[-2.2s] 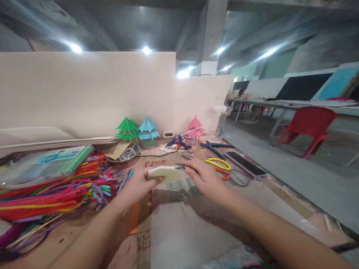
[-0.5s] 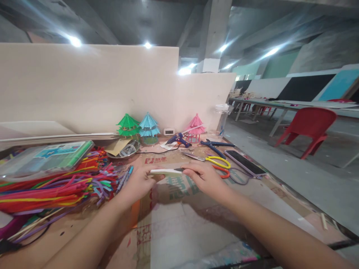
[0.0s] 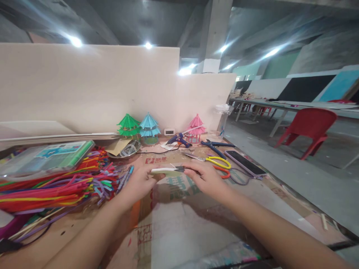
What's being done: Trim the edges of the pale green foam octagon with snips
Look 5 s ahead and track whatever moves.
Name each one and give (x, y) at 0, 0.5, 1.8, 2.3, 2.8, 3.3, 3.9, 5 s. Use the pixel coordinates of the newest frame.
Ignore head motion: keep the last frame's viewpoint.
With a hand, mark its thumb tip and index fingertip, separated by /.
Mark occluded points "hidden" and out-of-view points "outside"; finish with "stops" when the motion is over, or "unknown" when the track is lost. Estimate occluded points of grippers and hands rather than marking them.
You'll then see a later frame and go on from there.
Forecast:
pale green foam octagon: (167, 172) (168, 174) (172, 181) (174, 183) (168, 173) (165, 170) (168, 173) (168, 174)
small dark metal snips: (181, 170) (179, 171) (181, 166) (179, 170) (185, 161) (182, 167) (180, 170) (179, 171)
left hand: (163, 175)/(168, 173) (162, 178)/(168, 174) (174, 182)/(175, 177) (172, 184)/(175, 180) (167, 175)/(167, 171) (162, 173)/(166, 170) (166, 177)/(169, 176) (164, 177)/(169, 174)
right hand: (184, 170)/(179, 169) (183, 172)/(176, 170) (184, 168)/(178, 166) (182, 171)/(176, 169) (188, 163)/(182, 161) (185, 167)/(180, 165) (184, 170)/(178, 168) (183, 172)/(176, 170)

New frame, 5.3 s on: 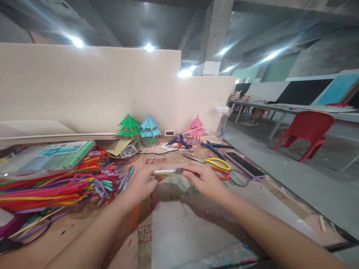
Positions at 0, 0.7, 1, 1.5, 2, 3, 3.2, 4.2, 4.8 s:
small dark metal snips: (179, 171) (178, 173) (186, 160) (185, 163) (187, 164) (184, 164) stops
left hand: (162, 177)/(170, 173) (169, 181)/(172, 184) (169, 175)/(169, 171) (168, 174)/(168, 171) (169, 175)/(169, 173) (170, 176)/(170, 173) (169, 176)/(169, 171) (173, 178)/(172, 176) (172, 178)/(173, 172)
right hand: (183, 172)/(177, 170) (180, 173)/(175, 173) (189, 163)/(183, 161) (188, 164)/(183, 162) (188, 164)/(182, 164) (187, 165)/(182, 165) stops

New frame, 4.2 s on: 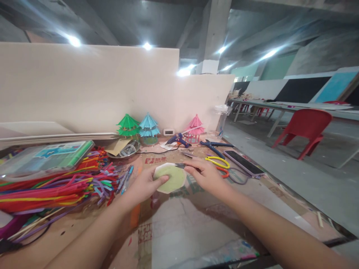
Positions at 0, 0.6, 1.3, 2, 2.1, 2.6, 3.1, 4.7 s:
pale green foam octagon: (170, 178) (171, 178) (169, 180) (163, 166) (164, 168) (165, 169) (166, 170) (169, 175)
left hand: (172, 177)/(172, 175) (171, 177)/(172, 171) (170, 178)/(169, 172) (159, 163)/(158, 153) (159, 164)/(158, 154) (160, 165)/(160, 156) (161, 167)/(161, 158) (164, 171)/(164, 162)
right hand: (185, 167)/(179, 165) (186, 165)/(180, 164) (180, 174)/(180, 172) (186, 161)/(182, 170) (185, 163)/(182, 172) (183, 164)/(186, 174) unknown

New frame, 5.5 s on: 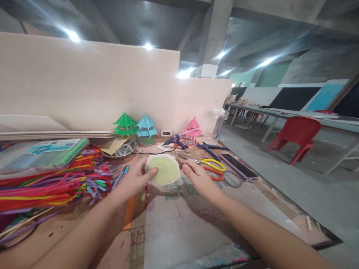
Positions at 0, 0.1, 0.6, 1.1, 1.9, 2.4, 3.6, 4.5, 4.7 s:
pale green foam octagon: (163, 170) (164, 169) (165, 171) (166, 172) (167, 173) (169, 177) (164, 171) (159, 167) (160, 164)
small dark metal snips: (181, 163) (181, 163) (180, 164) (180, 164) (180, 164) (179, 166) (179, 168) (175, 157) (174, 159)
left hand: (159, 168)/(158, 164) (159, 170)/(157, 166) (160, 173)/(159, 167) (161, 173)/(159, 169) (162, 176)/(161, 170) (163, 178)/(162, 175) (158, 174)/(157, 172) (157, 165)/(155, 164) (155, 165)/(156, 163)

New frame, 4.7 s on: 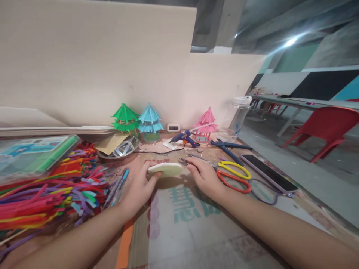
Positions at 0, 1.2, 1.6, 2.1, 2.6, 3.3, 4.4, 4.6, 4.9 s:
pale green foam octagon: (166, 170) (166, 171) (165, 174) (165, 174) (166, 174) (167, 176) (166, 176) (167, 177) (168, 179)
right hand: (187, 165)/(181, 163) (186, 164)/(181, 168) (183, 165)/(185, 177) (183, 166)/(189, 178) (183, 165)/(185, 176) (183, 168)/(184, 177) (182, 166)/(189, 177) (182, 166)/(188, 177) (181, 168)/(184, 178)

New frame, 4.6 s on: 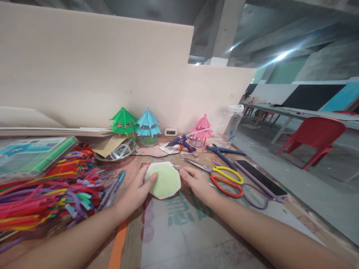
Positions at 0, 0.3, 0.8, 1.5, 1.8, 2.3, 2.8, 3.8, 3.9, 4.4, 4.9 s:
pale green foam octagon: (163, 180) (164, 182) (165, 182) (166, 185) (167, 185) (167, 186) (164, 174) (161, 170) stops
small dark metal snips: (178, 170) (178, 169) (177, 169) (177, 170) (178, 170) (179, 169) (183, 162) (186, 152) (187, 152) (190, 146) (209, 175)
left hand: (158, 172)/(160, 169) (161, 174)/(161, 172) (161, 174)/(162, 170) (165, 176)/(165, 172) (165, 178)/(167, 173) (165, 177)/(166, 173) (159, 176)/(157, 170) (161, 173)/(159, 171) stops
right hand: (178, 169)/(184, 180) (177, 171)/(180, 181) (177, 170)/(181, 182) (177, 171)/(178, 180) (176, 171)/(179, 180) (178, 169)/(179, 180) (179, 168)/(177, 168) (192, 155)/(185, 151) (190, 154)/(184, 152) (191, 152)/(188, 151) (204, 180)/(209, 192)

